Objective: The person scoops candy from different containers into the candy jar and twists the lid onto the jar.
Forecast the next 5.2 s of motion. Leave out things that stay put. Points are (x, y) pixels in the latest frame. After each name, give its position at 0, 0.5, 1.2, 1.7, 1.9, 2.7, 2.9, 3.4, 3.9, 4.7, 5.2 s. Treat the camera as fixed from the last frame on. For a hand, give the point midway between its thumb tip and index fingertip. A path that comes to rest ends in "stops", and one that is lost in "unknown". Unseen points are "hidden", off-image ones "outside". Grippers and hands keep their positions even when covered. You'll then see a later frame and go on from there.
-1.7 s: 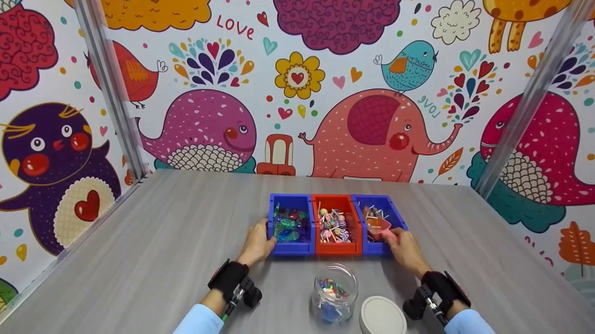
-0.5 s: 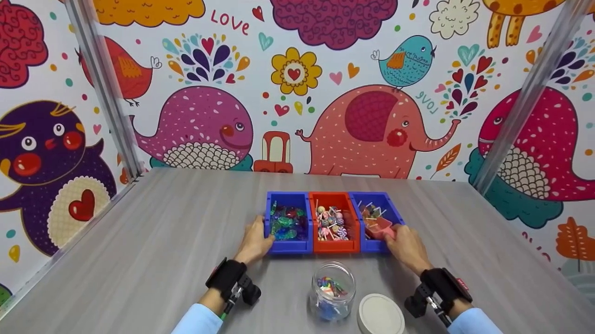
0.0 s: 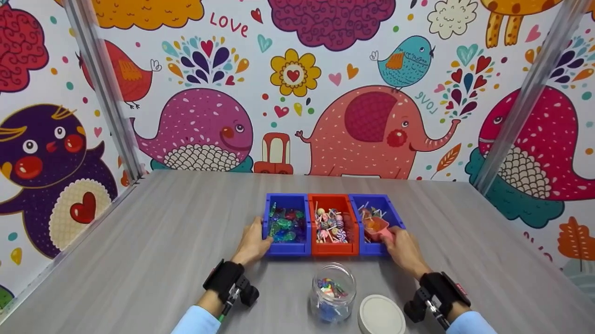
pink plastic scoop: (378, 228) (379, 229) (387, 228) (391, 227) (392, 228) (392, 227) (390, 227) (381, 241) (369, 266) stops
left hand: (267, 232) (267, 233) (268, 228) (292, 230) (308, 243) (327, 287) stops
right hand: (385, 239) (386, 240) (393, 240) (400, 240) (402, 240) (405, 239) (405, 242) (400, 253) (389, 269) (385, 275) (384, 276)

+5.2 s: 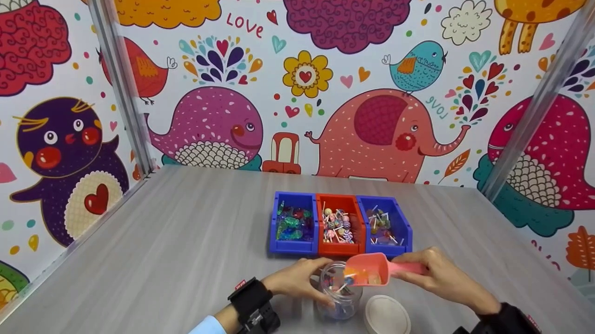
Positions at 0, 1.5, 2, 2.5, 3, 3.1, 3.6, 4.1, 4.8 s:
pink plastic scoop: (374, 269) (369, 264) (369, 242) (362, 224) (355, 228) (355, 228) (352, 229) (347, 230) (343, 232)
left hand: (334, 289) (335, 287) (320, 258) (283, 226) (273, 225) stops
right hand: (391, 277) (386, 271) (386, 251) (374, 234) (365, 233) (365, 233) (360, 231) (353, 235) (351, 238)

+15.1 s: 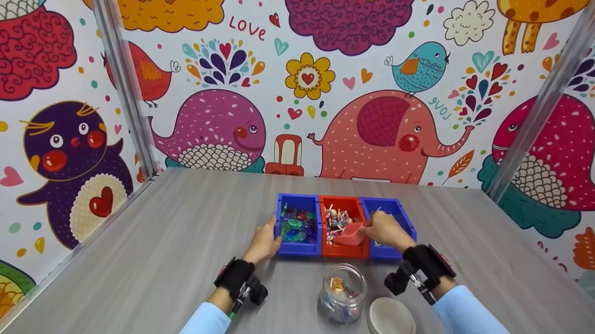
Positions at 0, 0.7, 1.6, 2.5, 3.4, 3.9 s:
pink plastic scoop: (352, 234) (345, 234) (344, 232) (345, 230) (346, 224) (354, 221)

